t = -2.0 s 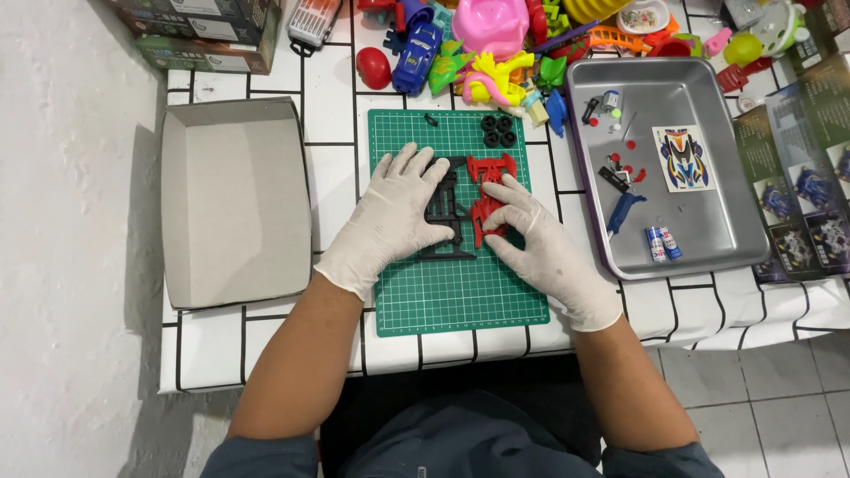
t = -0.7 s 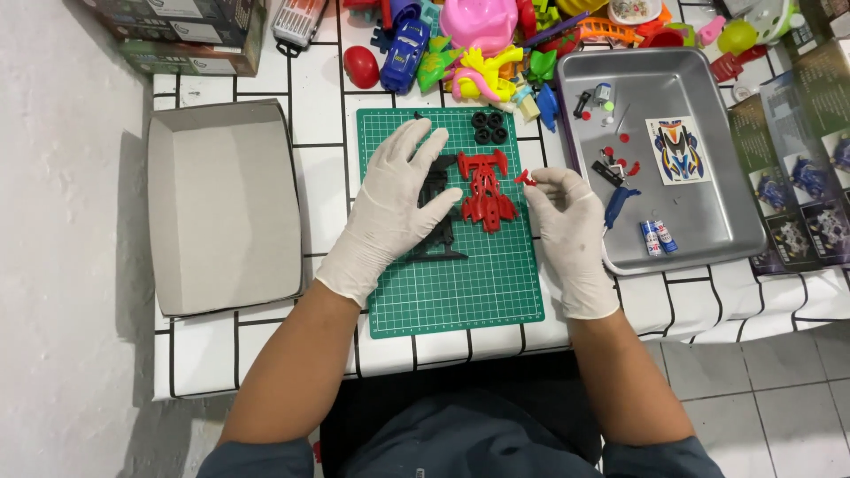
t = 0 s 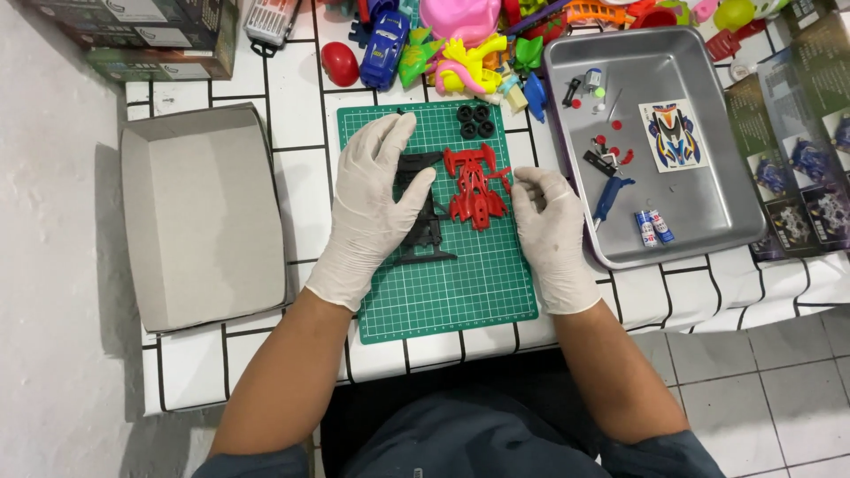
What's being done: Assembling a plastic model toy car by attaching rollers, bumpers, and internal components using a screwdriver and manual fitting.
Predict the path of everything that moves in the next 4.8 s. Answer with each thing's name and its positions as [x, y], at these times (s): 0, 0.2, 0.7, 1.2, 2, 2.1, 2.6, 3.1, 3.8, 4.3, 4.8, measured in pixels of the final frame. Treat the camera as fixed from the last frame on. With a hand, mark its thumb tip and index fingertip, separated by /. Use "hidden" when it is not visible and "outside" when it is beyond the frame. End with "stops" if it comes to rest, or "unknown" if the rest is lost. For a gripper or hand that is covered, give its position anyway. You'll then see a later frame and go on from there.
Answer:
left hand: [431, 169]/[411, 113] [431, 169]/[413, 115] [425, 165]/[414, 118] [415, 158]/[409, 121] stops
right hand: [513, 188]/[515, 172] [507, 193]/[510, 174] [615, 184]/[613, 166] [668, 191]/[666, 194] [601, 148]/[594, 140] [598, 147]/[591, 141] [597, 140]/[594, 139] [454, 280]/[456, 284] [465, 278]/[460, 272] [465, 286]/[461, 273] [639, 158]/[622, 152]

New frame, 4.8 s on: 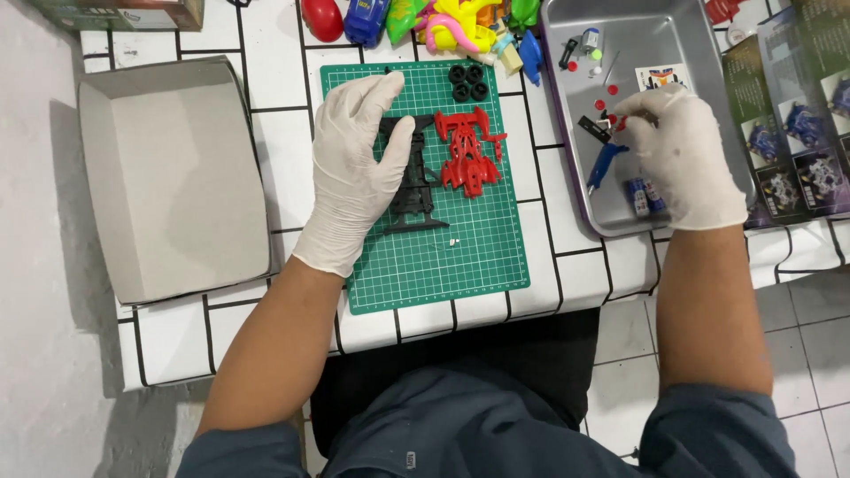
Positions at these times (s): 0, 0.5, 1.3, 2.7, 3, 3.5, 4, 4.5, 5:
flat black plastic cover: [594, 129] [594, 129] [594, 129] [587, 132] [558, 89] [390, 96] stops
left hand: [404, 116]/[398, 75] [404, 117]/[398, 76] [407, 119]/[399, 80] [400, 107]/[403, 82] [359, 97]/[357, 72] [361, 98]/[355, 80] [360, 95]/[359, 78] [356, 100]/[357, 83] [355, 100]/[355, 84]
right hand: [635, 121]/[618, 115] [607, 116]/[609, 129] [439, 251]/[443, 250] [600, 136]/[602, 126] [568, 97]/[571, 90] [409, 88]/[406, 82] [635, 78]/[620, 64] [600, 78]/[598, 71] [607, 59]/[605, 57]

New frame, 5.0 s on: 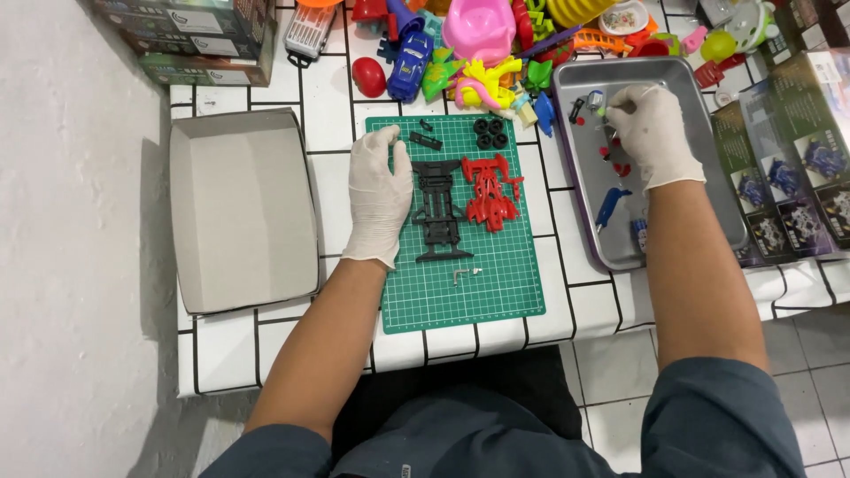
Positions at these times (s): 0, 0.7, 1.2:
small light green gear: [600, 113] [538, 198] [487, 268]
right hand: [610, 113]/[609, 112] [563, 191]/[561, 182] [491, 274]/[484, 271]

